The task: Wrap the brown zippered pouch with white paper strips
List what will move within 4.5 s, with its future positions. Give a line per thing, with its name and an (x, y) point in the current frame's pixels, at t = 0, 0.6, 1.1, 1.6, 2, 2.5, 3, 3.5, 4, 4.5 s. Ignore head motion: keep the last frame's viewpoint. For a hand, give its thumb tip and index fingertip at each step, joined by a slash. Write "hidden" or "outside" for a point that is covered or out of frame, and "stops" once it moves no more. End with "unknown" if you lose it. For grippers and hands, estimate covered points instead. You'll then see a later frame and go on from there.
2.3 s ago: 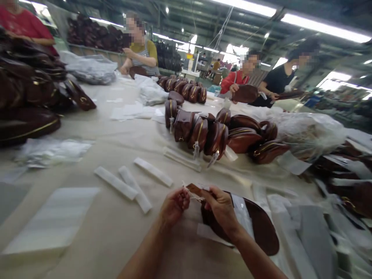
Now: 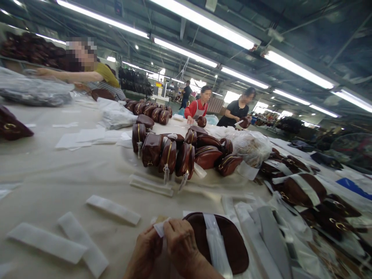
brown zippered pouch with white paper strip: (215, 243) (215, 243) (215, 243) (215, 243) (215, 243) (215, 243) (215, 243) (213, 247) (212, 242) (215, 254)
brown hang tag with string: (161, 222) (165, 223) (166, 221) (166, 221) (166, 219) (162, 224) (162, 229) (131, 224) (136, 233) (135, 235)
left hand: (165, 228)/(160, 231) (162, 223)/(160, 221) (152, 224)/(152, 220) (161, 224)/(154, 215) (164, 227)/(160, 216) (161, 226)/(158, 219) (160, 225)/(158, 222) (125, 215)/(125, 217) (138, 216)/(133, 212) (183, 243)/(180, 240)
right hand: (169, 230)/(164, 233) (164, 227)/(159, 228) (167, 222)/(164, 227) (170, 222)/(167, 229) (170, 220)/(166, 225) (160, 226)/(159, 224) (158, 224)/(158, 213) (178, 223)/(171, 219) (205, 210)/(200, 204) unknown

